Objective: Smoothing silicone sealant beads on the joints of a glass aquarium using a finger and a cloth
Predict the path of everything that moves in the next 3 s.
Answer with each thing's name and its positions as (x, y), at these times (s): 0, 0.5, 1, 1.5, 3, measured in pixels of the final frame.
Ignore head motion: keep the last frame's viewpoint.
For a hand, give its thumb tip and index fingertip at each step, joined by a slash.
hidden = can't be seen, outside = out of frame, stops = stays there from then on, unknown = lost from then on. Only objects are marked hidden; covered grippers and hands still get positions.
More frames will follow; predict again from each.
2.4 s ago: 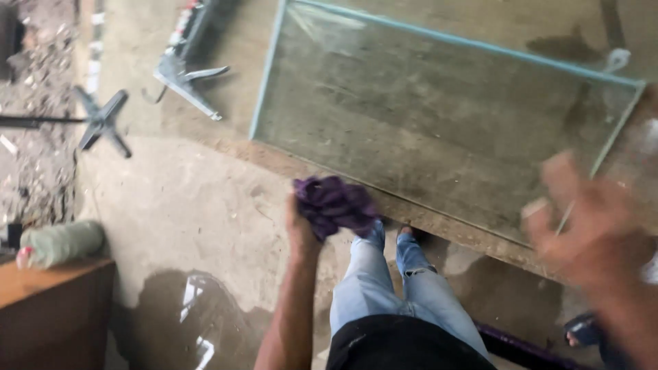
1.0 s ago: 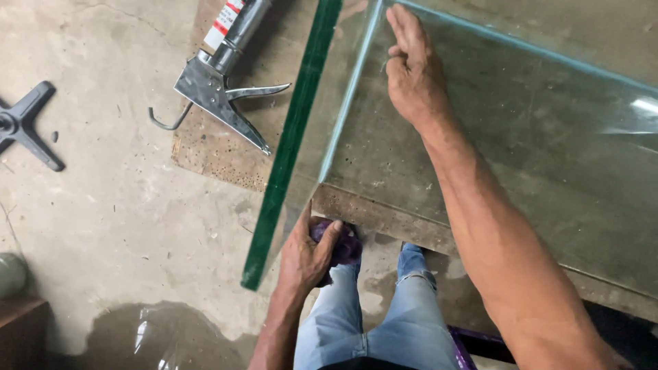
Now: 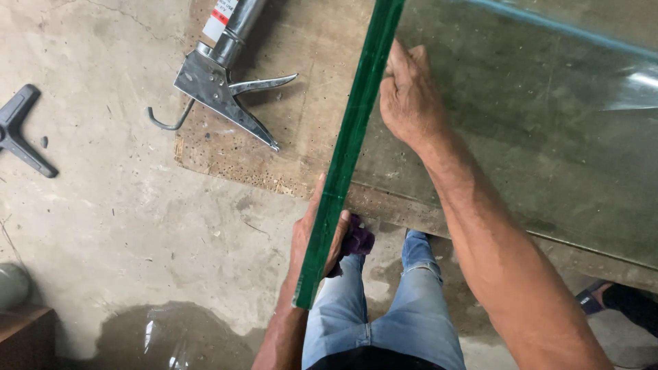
purple cloth: (353, 242) (352, 242) (351, 242) (340, 240) (340, 259)
left hand: (346, 213)/(320, 175) (347, 215)/(322, 177) (347, 215)/(336, 235) (349, 216)/(334, 215) (331, 233)/(327, 207)
right hand: (397, 79)/(383, 55) (382, 114)/(372, 69) (369, 161)/(362, 108) (358, 198)/(351, 149) (356, 212)/(346, 177)

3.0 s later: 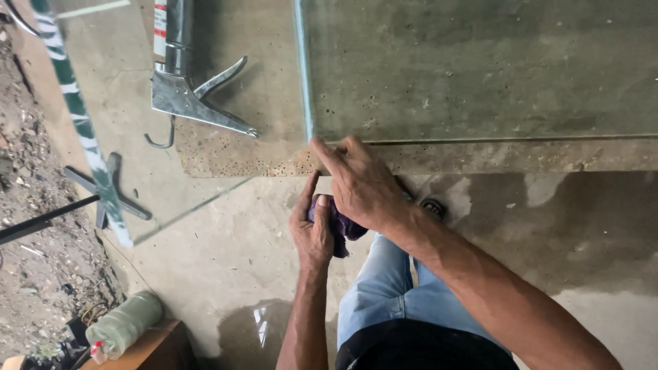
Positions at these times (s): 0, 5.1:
purple cloth: (339, 223) outside
right hand: (335, 172)/(307, 139) outside/(51, 33)

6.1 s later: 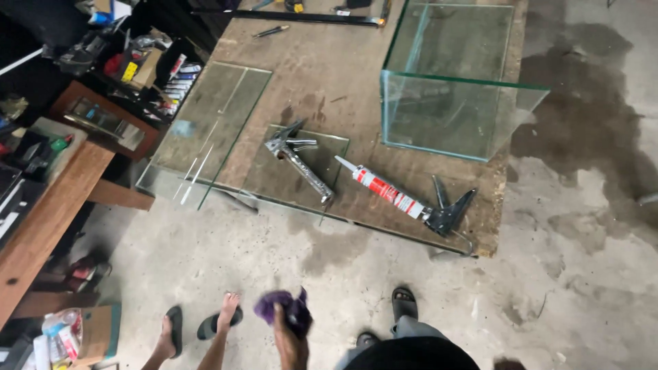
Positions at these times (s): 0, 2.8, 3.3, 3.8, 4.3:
purple cloth: (285, 309) (322, 71) stops
left hand: (257, 341)/(270, 326) (362, 190)/(384, 208) (381, 198)/(399, 207) (492, 268)/(486, 259) (487, 278)/(479, 266)
right hand: (477, 367)/(476, 352) (458, 355)/(457, 366) (476, 350)/(475, 352) (491, 356)/(490, 366) (505, 318)/(505, 340)

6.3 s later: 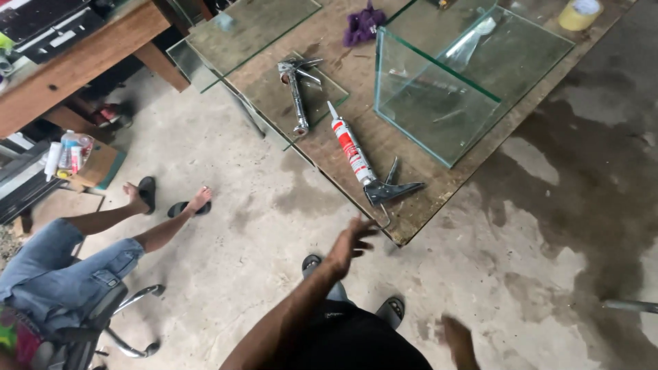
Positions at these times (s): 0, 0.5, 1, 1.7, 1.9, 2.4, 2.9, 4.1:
empty silver caulking gun: (295, 90) (295, 90) (293, 85) (279, 72) (278, 50) (292, 40) (295, 36) (290, 47)
small square glass panel: (291, 100) (291, 100) (291, 100) (291, 100) (291, 100) (291, 100) (294, 98) (268, 100)
left hand: (357, 215)/(376, 219) (293, 158)/(296, 167) (312, 118)/(299, 121) (282, 95)/(280, 106) (272, 77)/(266, 87) (273, 54)/(271, 59) (275, 51)/(272, 55) (218, 96)/(229, 98)

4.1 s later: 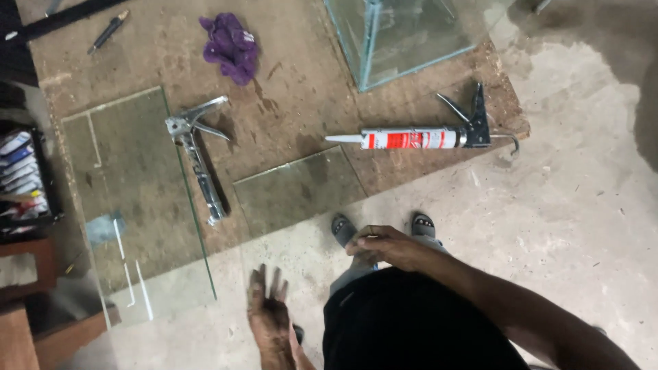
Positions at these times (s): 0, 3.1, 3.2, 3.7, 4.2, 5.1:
small square glass panel: (306, 219) hidden outside outside outside outside
left hand: (258, 285)/(254, 270) outside outside outside outside outside

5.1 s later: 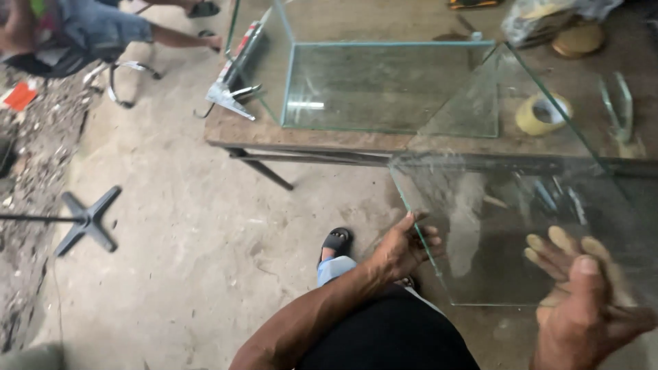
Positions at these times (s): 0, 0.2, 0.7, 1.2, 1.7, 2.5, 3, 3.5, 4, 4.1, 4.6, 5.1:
small square glass panel: (509, 200) (453, 189) (393, 198) (531, 239) (630, 125) (590, 41) (571, 40) (568, 38) (565, 40) (564, 40) (556, 42) (551, 51)
left hand: (408, 214)/(426, 217) (367, 200)/(379, 201) (342, 181)/(353, 184) (446, 197)/(448, 208) (516, 147)/(514, 133) (528, 139)/(517, 130) (518, 136)/(509, 126) (516, 132)/(507, 121) (515, 128)/(506, 120) (515, 127)/(506, 119) (510, 130)/(499, 122) (507, 140)/(497, 130)
right hand: (580, 261)/(576, 249) (505, 260)/(509, 233) (436, 256)/(406, 221) (582, 243)/(555, 226) outside (633, 2)/(619, 10) outside/(600, 0) outside outside outside outside/(582, 1) outside/(592, 7)

